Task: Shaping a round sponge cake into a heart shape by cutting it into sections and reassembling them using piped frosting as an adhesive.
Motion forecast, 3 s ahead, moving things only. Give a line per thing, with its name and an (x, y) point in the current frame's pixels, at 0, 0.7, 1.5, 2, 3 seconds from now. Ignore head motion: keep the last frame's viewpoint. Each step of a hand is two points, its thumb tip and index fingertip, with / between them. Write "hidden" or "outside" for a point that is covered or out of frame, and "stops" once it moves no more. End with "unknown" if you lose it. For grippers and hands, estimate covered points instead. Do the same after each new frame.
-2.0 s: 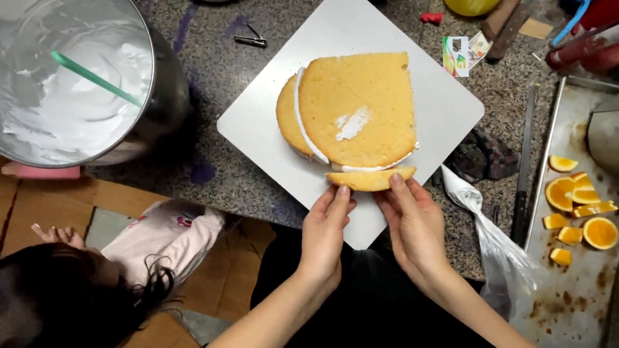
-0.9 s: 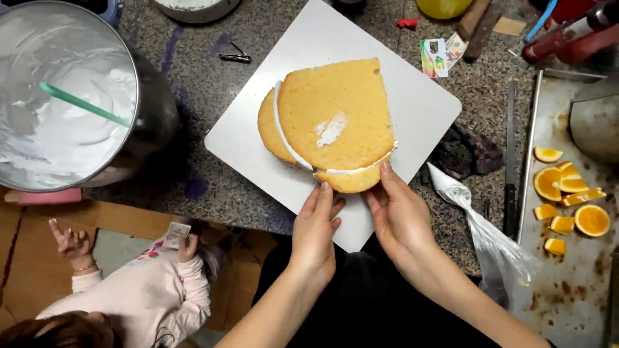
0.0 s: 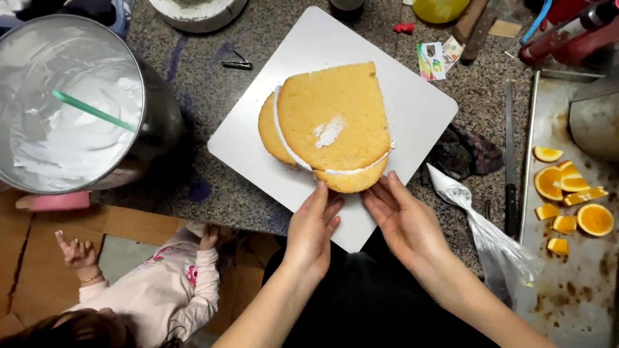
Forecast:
curved sponge cake piece: (352, 180) (359, 177) (364, 169) (347, 176) (363, 167)
piping bag of white frosting: (481, 227) (467, 202) (366, 149) (286, 108) (502, 148)
left hand: (323, 177)/(327, 182) (329, 188)/(337, 183) (339, 186)/(350, 182) (337, 186)/(348, 191) (334, 183)/(347, 179)
right hand: (390, 170)/(378, 174) (468, 197)/(463, 196) (402, 93)/(416, 75) (342, 143)/(344, 172) (556, 124)/(531, 122)

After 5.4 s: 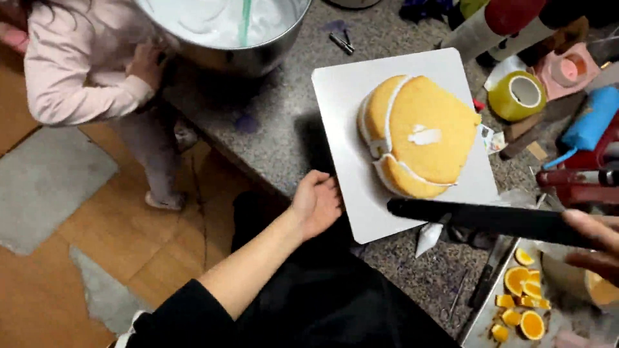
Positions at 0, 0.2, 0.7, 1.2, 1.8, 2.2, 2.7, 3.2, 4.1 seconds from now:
curved sponge cake piece: (411, 184) (413, 184) (411, 192) (411, 189) (411, 188) (410, 195) (412, 189) (391, 177) (393, 180)
white square cake board: (404, 143) (400, 143) (393, 143) (393, 143) (391, 144) (390, 143) (391, 143) (393, 137) (396, 138)
wooden-handled icing spatula: (503, 220) (473, 204) (426, 177) (415, 162) (428, 159) (431, 177) (390, 130) (409, 122) (417, 128)
left hand: (329, 175)/(350, 174) (329, 180)/(350, 180) (327, 185)/(348, 189) (327, 186)/(346, 188) (327, 186)/(347, 188) (328, 186)/(352, 189) (329, 183)/(346, 189) (308, 165)/(329, 161) (315, 170)/(331, 167)
right hand: (570, 256)/(568, 211) (488, 200)/(511, 185) (453, 178)/(425, 158) (425, 158)/(428, 149) (456, 165)/(443, 134) (446, 182)/(457, 145) (420, 112)/(364, 107) (436, 125)/(431, 98) (438, 129)/(444, 116)

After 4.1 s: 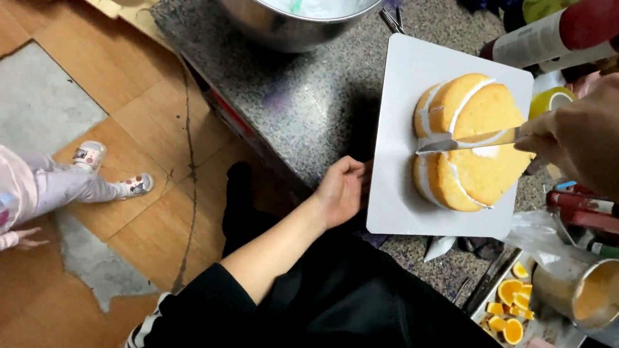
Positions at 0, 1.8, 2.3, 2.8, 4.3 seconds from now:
large sponge cake: (476, 141) (479, 139) (483, 139) (493, 140) (486, 148)
curved sponge cake piece: (451, 190) (463, 198) (459, 198) (429, 168) (460, 99)
white square cake board: (451, 142) (451, 146) (452, 147) (462, 147) (462, 151)
wooden-handled icing spatula: (488, 139) (505, 162) (537, 189) (578, 224) (515, 153)
left hand: (362, 166)/(379, 164) (371, 174)/(381, 181) (369, 174)/(386, 175) (363, 151)/(389, 153) (346, 146)/(381, 150)
right hand: (517, 145)/(525, 133) (540, 181)/(538, 150) unknown

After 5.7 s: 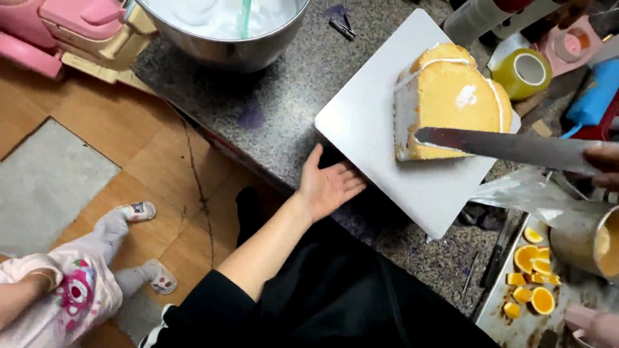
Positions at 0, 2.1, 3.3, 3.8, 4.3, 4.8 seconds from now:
large sponge cake: (453, 104) (439, 117) (426, 133) (429, 134) stops
curved sponge cake piece: (443, 53) (411, 161) (441, 180) (447, 179) (453, 179) (459, 177)
white square cake board: (420, 124) (417, 122) (398, 132) (399, 130) stops
wooden-handled icing spatula: (527, 149) (505, 71) (417, 100) (426, 89) (425, 98) (424, 99)
left hand: (320, 144)/(359, 160) (309, 142)/(349, 151) (336, 165)/(380, 192) (316, 145)/(355, 157) (326, 158)/(362, 166) (331, 164)/(368, 171)
right hand: (591, 183)/(583, 149) (562, 87)/(537, 65) (445, 115)/(436, 81) (457, 93)/(455, 70) (455, 104)/(456, 81) (458, 102)/(452, 81)

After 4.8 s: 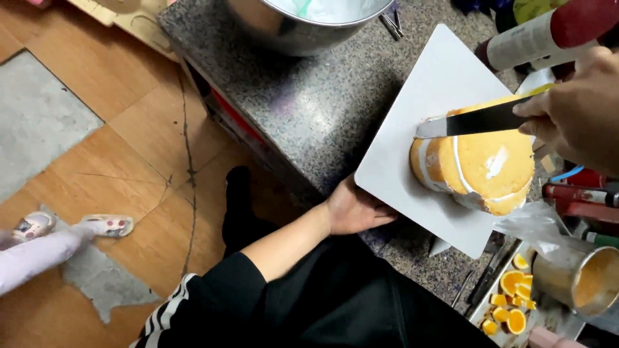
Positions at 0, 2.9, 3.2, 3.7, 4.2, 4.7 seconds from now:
large sponge cake: (486, 158) (480, 159) (480, 161) (487, 162) (482, 163) (465, 153)
curved sponge cake piece: (505, 205) (474, 214) (488, 219) (529, 197) (532, 191) (503, 193)
white square cake board: (455, 145) (458, 160) (463, 163) (470, 169) (466, 169) (453, 164)
wooden-handled icing spatula: (486, 119) (573, 162) (529, 261) (487, 197) (503, 234) (517, 241)
left hand: (369, 166)/(404, 180) (341, 143)/(375, 158) (352, 179)/(389, 191) (370, 173)/(400, 193) (381, 183)/(407, 202) (362, 169)/(387, 188)
right hand: (523, 130)/(521, 107) (601, 231)/(559, 273) (568, 279)/(537, 319) (503, 256)/(515, 227) (541, 314)/(542, 279) (556, 319)/(558, 289)

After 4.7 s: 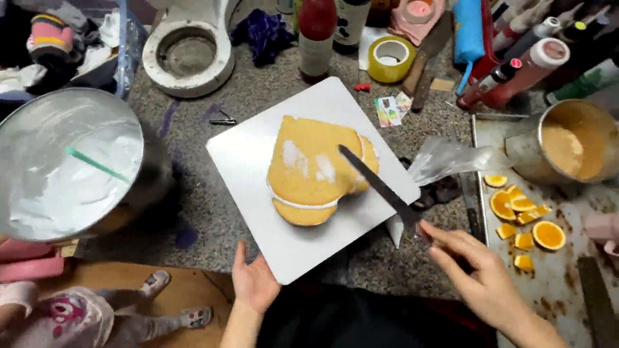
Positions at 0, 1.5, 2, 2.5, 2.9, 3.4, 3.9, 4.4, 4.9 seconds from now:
curved sponge cake piece: (368, 162) (346, 191) (357, 184) (370, 174) (369, 159) (370, 152) (368, 146) (354, 126) (343, 114)
wooden-handled icing spatula: (390, 198) (561, 216) (561, 216) (561, 216) (561, 216) (561, 216) (561, 216) hidden hidden
black-handled serrated knife: (465, 189) (465, 189) (468, 202) (475, 207) (385, 230) (460, 189) (422, 211) (367, 249) (384, 233)
left hand: (240, 240)/(276, 235) (262, 250)/(288, 237) (263, 258)/(298, 244) (239, 241)/(264, 232) (253, 241)/(272, 234) (254, 249)/(272, 236) (262, 250)/(279, 238) (262, 249)/(292, 239) (271, 241)/(294, 231)
right hand: (436, 252)/(425, 222) (530, 205)/(524, 196) (475, 226)/(482, 217) (445, 288)/(450, 268) (386, 287)/(387, 277) (414, 259)/(414, 245) (419, 277)/(419, 260) (417, 292)/(409, 272) (425, 250)/(407, 237)

